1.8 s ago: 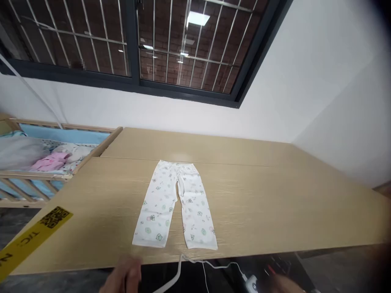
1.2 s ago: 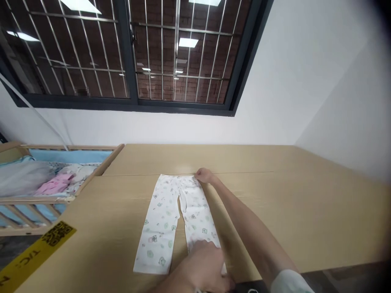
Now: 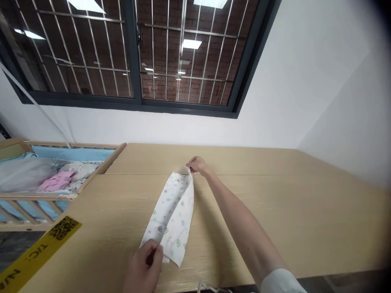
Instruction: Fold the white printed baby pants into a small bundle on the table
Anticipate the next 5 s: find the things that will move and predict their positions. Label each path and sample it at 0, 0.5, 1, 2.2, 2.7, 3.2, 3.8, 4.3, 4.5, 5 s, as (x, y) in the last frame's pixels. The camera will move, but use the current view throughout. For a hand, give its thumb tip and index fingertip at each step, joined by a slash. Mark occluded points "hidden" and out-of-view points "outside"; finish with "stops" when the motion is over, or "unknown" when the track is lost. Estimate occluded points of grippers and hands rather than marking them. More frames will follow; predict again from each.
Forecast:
white printed baby pants: (173, 215) (166, 216) (164, 216) (175, 215) (175, 215) (175, 215) (180, 225) (189, 235) (192, 223) (186, 205)
left hand: (160, 244)/(159, 261) (139, 252)/(138, 262) (150, 256)/(154, 246) (177, 278)/(177, 258) unknown
right hand: (187, 167)/(189, 166) (174, 173)/(174, 170) (174, 191)/(172, 187) (165, 244)/(155, 218) (169, 184)/(169, 174) (173, 185)/(172, 171) outside/(188, 271) (207, 279)/(199, 276) (203, 235)/(198, 233) (191, 183)/(188, 184)

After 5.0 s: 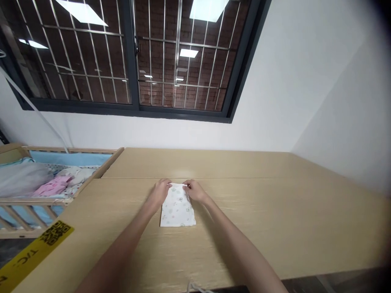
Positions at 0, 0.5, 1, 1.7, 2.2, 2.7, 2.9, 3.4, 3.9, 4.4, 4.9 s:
white printed baby pants: (177, 206) (177, 205) (177, 205) (177, 205) (172, 214) (173, 211) (173, 206) (173, 200) stops
left hand: (170, 184)/(173, 184) (178, 226)/(178, 211) (181, 239)/(181, 228) (179, 240)/(179, 222) (160, 237)/(167, 234) (161, 233)/(162, 224) (163, 214)/(164, 210) (160, 198)/(159, 201) (175, 200)/(173, 186) (172, 205)/(164, 191) (172, 212)/(170, 196)
right hand: (185, 186)/(182, 187) (178, 192)/(175, 182) (160, 226)/(152, 212) (166, 197)/(164, 186) (179, 218)/(177, 213) (186, 225)/(181, 222) (186, 207)/(184, 212) (184, 194)/(185, 197) (171, 203)/(169, 188) (180, 198)/(181, 187) (180, 210)/(176, 192)

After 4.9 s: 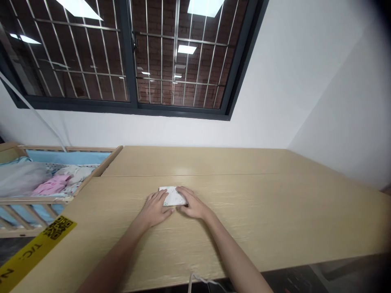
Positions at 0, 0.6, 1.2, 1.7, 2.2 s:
white printed baby pants: (173, 196) (174, 190) (174, 212) (172, 209) (172, 209)
left hand: (172, 208)/(170, 193) (164, 194)/(167, 191) (163, 222)/(163, 216) (183, 242)/(180, 224) (182, 245)/(175, 221)
right hand: (180, 207)/(176, 189) (181, 189)/(179, 187) (174, 195)/(177, 192) (163, 228)/(151, 217) (166, 207)/(160, 194)

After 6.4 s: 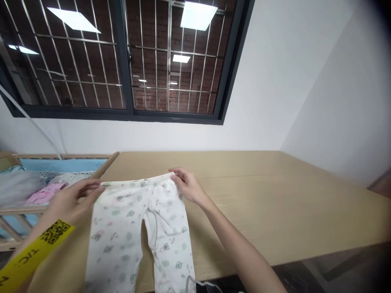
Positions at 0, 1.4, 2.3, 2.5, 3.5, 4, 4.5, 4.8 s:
white printed baby pants: (142, 224) (169, 213) (167, 214) (167, 216) (152, 226) (149, 226) (146, 223) (157, 219)
left hand: (101, 187)/(97, 184) (156, 191)/(156, 185) (221, 256)/(216, 256) (216, 252)/(214, 256) unknown
right hand: (172, 176)/(168, 172) (187, 187)/(179, 184) unknown

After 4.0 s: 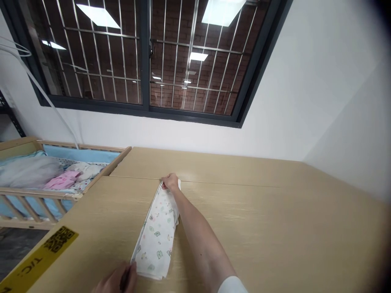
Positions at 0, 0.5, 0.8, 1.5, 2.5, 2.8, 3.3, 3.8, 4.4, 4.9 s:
white printed baby pants: (158, 230) (158, 229) (169, 225) (173, 220) (173, 220) (174, 227) (176, 234) (185, 235) (182, 214) (186, 212)
right hand: (162, 180)/(163, 182) (165, 192)/(165, 190) (173, 192)/(172, 188) (164, 250)/(154, 229) (169, 190)/(169, 180) (171, 213)/(167, 205) outside/(179, 287) (200, 282)/(187, 277) (185, 192)/(183, 191) (178, 195)/(175, 186)

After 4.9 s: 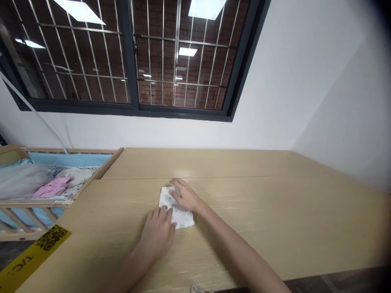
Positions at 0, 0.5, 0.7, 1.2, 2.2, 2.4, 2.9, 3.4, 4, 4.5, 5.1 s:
white printed baby pants: (176, 208) (176, 208) (176, 208) (176, 208) (173, 202) (173, 199) (175, 194) (173, 193) (173, 193) (175, 193) (177, 191)
left hand: (172, 221)/(173, 212) (175, 246)/(175, 230) (174, 245)/(173, 228) (174, 246)/(173, 226) (162, 214)/(166, 215) (166, 209)/(167, 206) (165, 189)/(164, 189) (176, 194)/(172, 181) (173, 199)/(164, 186) (176, 205)/(170, 187) (168, 193)/(171, 190)
right hand: (172, 191)/(169, 182) (158, 234)/(149, 220) (160, 221)/(154, 206) (165, 197)/(161, 187) (183, 223)/(178, 213) (183, 201)/(181, 203) (182, 187)/(184, 189) (172, 196)/(169, 183) (177, 193)/(178, 183) (182, 196)/(181, 185) (184, 189)/(183, 185)

